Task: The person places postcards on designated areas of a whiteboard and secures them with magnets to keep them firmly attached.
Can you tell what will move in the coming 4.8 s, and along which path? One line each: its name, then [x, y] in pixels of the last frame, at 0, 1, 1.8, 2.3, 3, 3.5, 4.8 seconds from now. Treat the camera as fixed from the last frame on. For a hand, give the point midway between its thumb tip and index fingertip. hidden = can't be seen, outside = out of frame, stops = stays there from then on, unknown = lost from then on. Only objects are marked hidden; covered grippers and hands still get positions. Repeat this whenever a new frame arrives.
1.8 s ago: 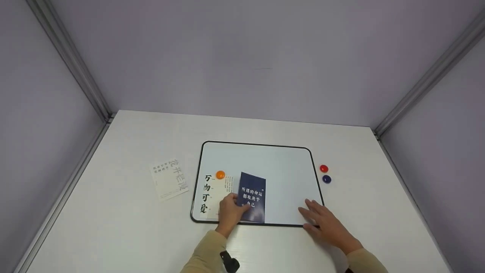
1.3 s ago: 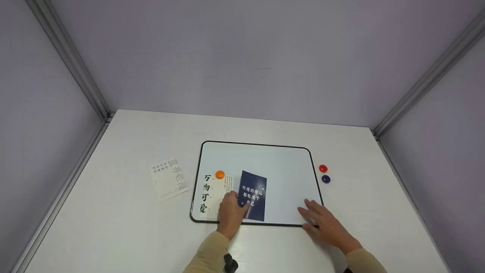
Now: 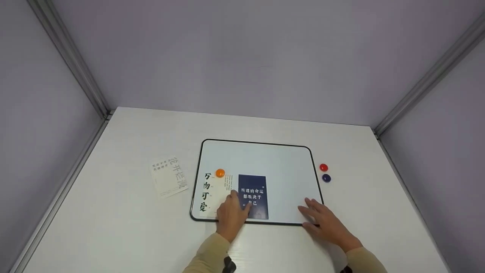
left hand: [244, 197] [249, 206] [251, 214] [250, 216] stops
right hand: [300, 214] [303, 204] [309, 196] [313, 190] [325, 184] [325, 180] [327, 177]

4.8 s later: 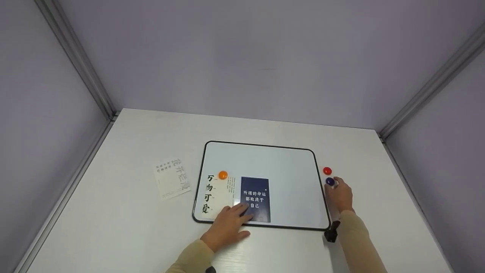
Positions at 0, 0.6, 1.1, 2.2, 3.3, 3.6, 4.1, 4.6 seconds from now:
round dark blue magnet: [330, 181] [330, 181] [330, 182] [323, 179] [301, 173] [297, 173] [289, 173] [283, 174]
right hand: [330, 180] [330, 180] [330, 181] [322, 178] [301, 174] [296, 173] [289, 173] [283, 174]

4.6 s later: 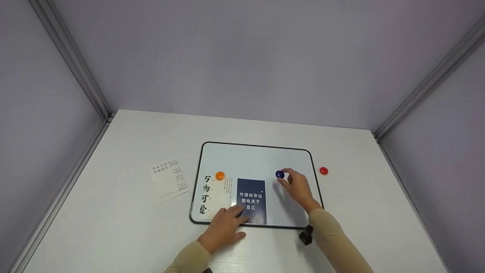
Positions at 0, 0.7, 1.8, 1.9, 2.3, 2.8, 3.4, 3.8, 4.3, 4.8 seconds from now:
round dark blue magnet: [280, 174] [269, 174] [258, 175] [256, 175] [253, 175] [253, 177] stops
right hand: [279, 174] [269, 174] [258, 174] [257, 174] [254, 174] stops

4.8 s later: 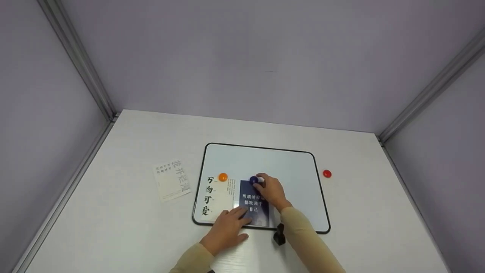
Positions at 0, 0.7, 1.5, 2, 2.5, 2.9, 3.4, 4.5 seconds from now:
left hand: [251, 226] [252, 221] [246, 216] [239, 214] [235, 213] [230, 210] [223, 206] [204, 196]
right hand: [256, 178] [259, 180] [264, 191] [275, 199] [284, 203] [292, 205] [300, 210] [304, 220]

